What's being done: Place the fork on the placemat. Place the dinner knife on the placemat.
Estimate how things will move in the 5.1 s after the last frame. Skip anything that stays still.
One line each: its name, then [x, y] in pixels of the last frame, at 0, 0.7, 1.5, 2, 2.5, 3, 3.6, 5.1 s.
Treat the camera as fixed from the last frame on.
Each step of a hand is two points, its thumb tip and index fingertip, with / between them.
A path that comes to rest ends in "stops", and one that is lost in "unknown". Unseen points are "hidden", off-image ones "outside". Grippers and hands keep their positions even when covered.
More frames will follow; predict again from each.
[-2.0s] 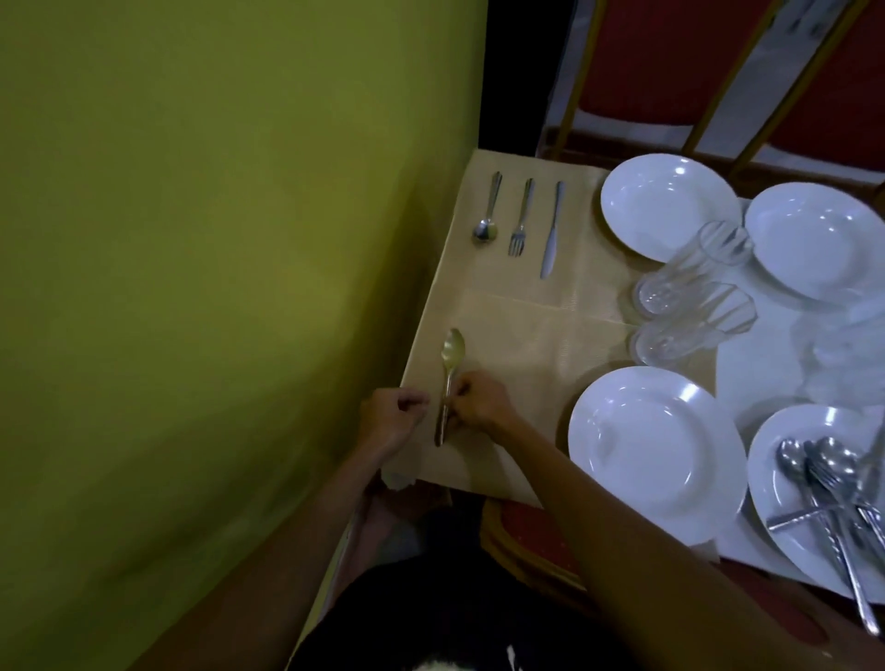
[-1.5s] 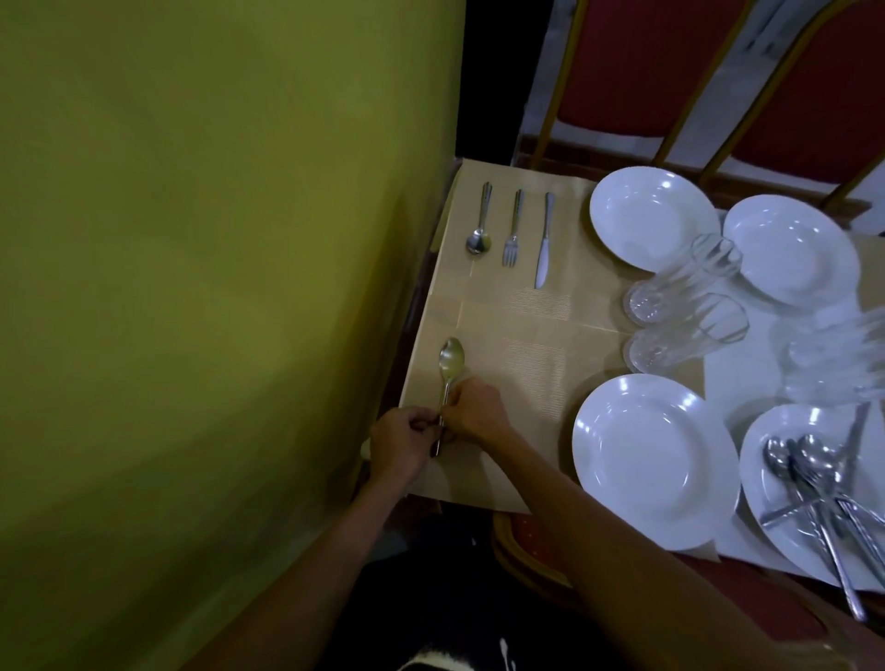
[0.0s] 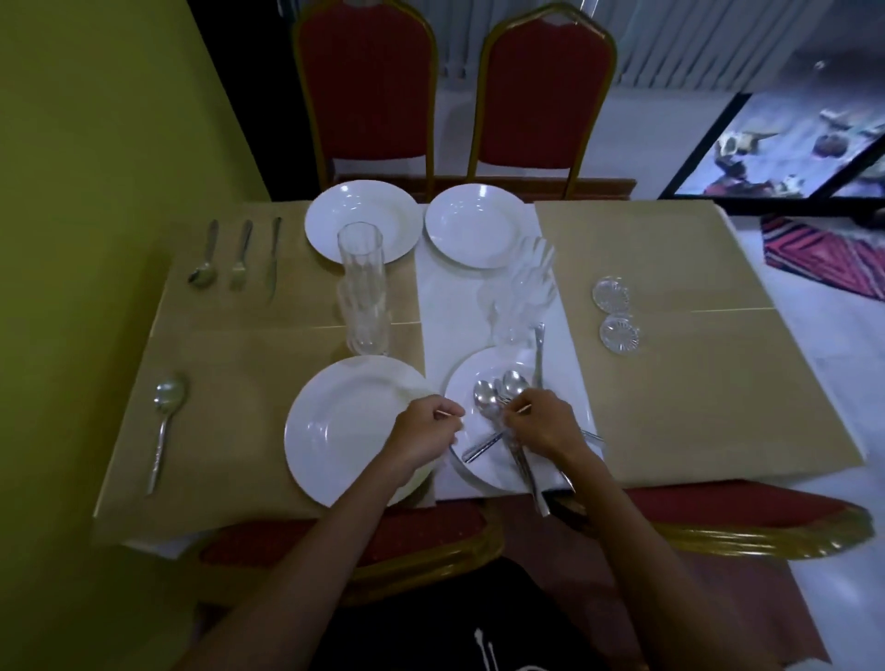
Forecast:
metal fork: [520, 436] [525, 411] [208, 423] [201, 433] [204, 429] [202, 429] [205, 420] [205, 420]
metal dinner knife: [520, 459] [520, 459] [520, 459] [520, 459] [520, 459] [520, 459] [520, 459] [479, 424]
left hand: [458, 420]/[466, 415] [474, 424]/[485, 422] [201, 428]/[204, 420] [158, 461]/[154, 452] [155, 462]/[151, 449] [158, 464]/[146, 450] [217, 430]/[219, 414] [431, 416]/[439, 408]
right hand: [511, 417]/[509, 424] [534, 414]/[535, 424] [207, 445]/[206, 454] [191, 443]/[200, 448] [192, 448]/[211, 448] [186, 450]/[205, 448] [243, 422]/[246, 422] [482, 434]/[483, 443]

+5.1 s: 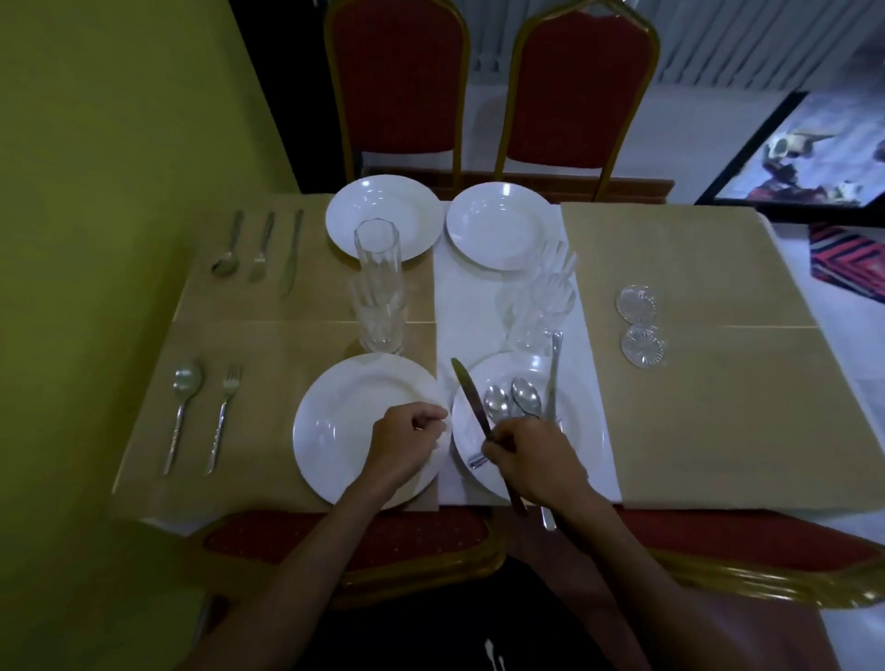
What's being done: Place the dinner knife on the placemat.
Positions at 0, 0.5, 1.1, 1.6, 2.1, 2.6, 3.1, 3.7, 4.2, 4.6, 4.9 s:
metal dinner knife: [487, 432] [298, 417] [259, 403] [275, 410] [277, 409] [276, 410] [274, 409] [273, 408] stops
left hand: [438, 420]/[447, 412] [289, 443]/[299, 436] [225, 446]/[237, 442] [211, 428]/[207, 429] [215, 427]/[207, 430] [218, 426]/[211, 425] [220, 429]/[211, 425] [219, 429]/[210, 426] [212, 432]/[199, 430] [237, 413]/[239, 397] [296, 430]/[302, 413]
right hand: [489, 443]/[489, 452] [295, 413]/[307, 433] [253, 414]/[254, 415] [263, 411]/[277, 401] [265, 411]/[281, 398] [266, 414]/[282, 401] [261, 417]/[277, 403] [260, 414]/[278, 401] [249, 409]/[274, 397] [269, 401]/[283, 416] [331, 421]/[340, 440]

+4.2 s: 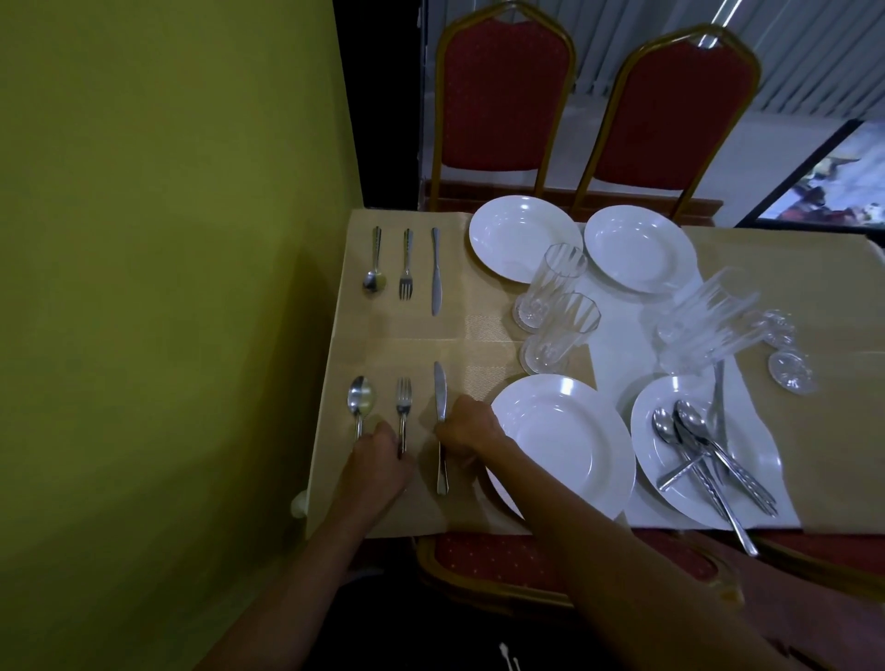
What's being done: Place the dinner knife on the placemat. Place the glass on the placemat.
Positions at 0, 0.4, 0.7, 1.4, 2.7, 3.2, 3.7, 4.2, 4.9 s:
tall clear drinking glass: [693, 307] [693, 307] [693, 307] [693, 307] [688, 298] [802, 287] [794, 311] [750, 313] [747, 313]
left hand: [405, 451]/[397, 450] [444, 434]/[437, 417] [506, 452]/[503, 434] [702, 454]/[699, 441] [741, 263]/[741, 278] [872, 241]/[864, 253] [859, 279]/[859, 280] [776, 325]/[789, 331] [801, 322]/[787, 319]
right hand: [432, 428]/[446, 415] [466, 422]/[474, 436] [540, 443]/[544, 462] [753, 452]/[750, 464] [736, 317]/[720, 286] [852, 296]/[841, 275] [837, 324]/[829, 301] [788, 339]/[786, 329] [790, 340]/[777, 323]

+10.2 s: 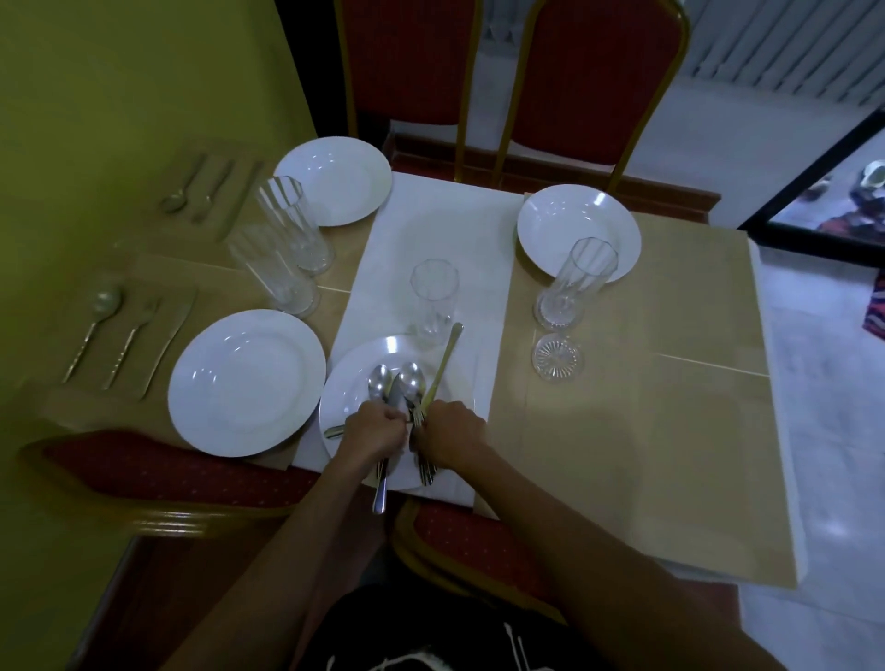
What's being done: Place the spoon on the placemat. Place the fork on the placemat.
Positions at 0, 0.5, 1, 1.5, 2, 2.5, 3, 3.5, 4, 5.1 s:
metal spoon: [416, 408] [444, 416] [631, 401] [722, 380] [728, 348] [720, 296] [718, 292] [716, 291] [718, 275] [718, 275]
metal fork: [339, 430] [339, 430] [339, 430] [339, 430] [339, 430] [339, 430] [339, 430] [339, 430] [339, 430] [397, 415]
left hand: [397, 422]/[410, 426] [436, 413]/[452, 397] [620, 416]/[612, 431] [714, 391]/[716, 404] [681, 328]/[682, 312] [694, 333]/[682, 317] [695, 334]/[685, 316] [695, 335]/[684, 317] [679, 348]/[675, 335] [383, 422]/[390, 414]
right hand: [419, 437]/[433, 433] [457, 429]/[459, 446] [642, 387]/[648, 413] [731, 363]/[727, 376] [735, 331]/[739, 342] [731, 281]/[733, 290] [725, 273]/[735, 283] [727, 270]/[735, 279] [737, 324]/[728, 330] [442, 406]/[450, 419]

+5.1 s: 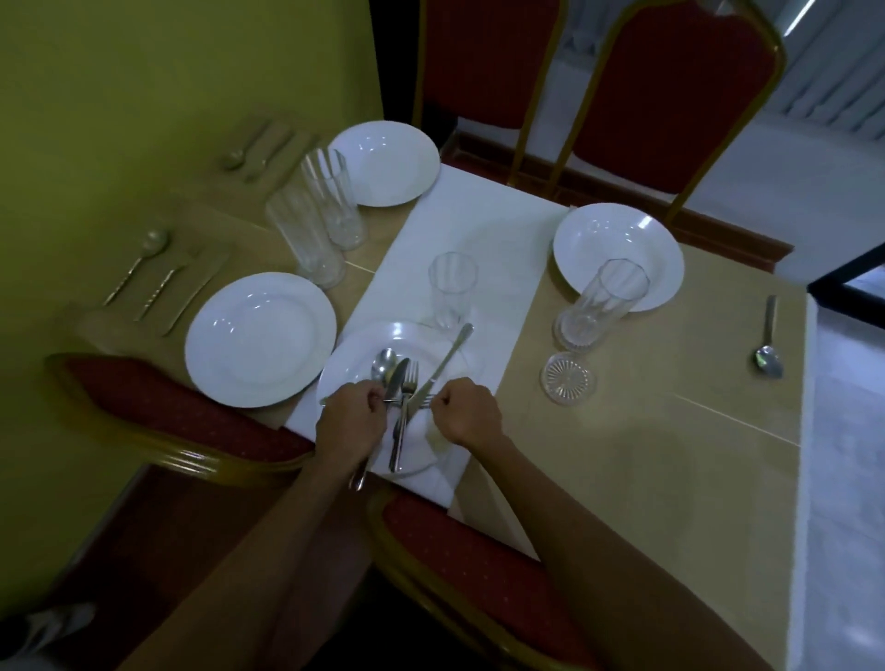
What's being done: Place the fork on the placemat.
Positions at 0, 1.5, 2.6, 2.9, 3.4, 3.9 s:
metal fork: [397, 401] [598, 426] [694, 350] [691, 334] [694, 331] [705, 330]
left hand: [377, 402]/[385, 397] [614, 427]/[625, 391] [674, 375]/[664, 343] stops
right hand: [439, 399]/[444, 414] [630, 452]/[624, 454] [734, 351]/[727, 355] [730, 327]/[733, 336] [726, 322]/[734, 325] [752, 321]/[755, 342]

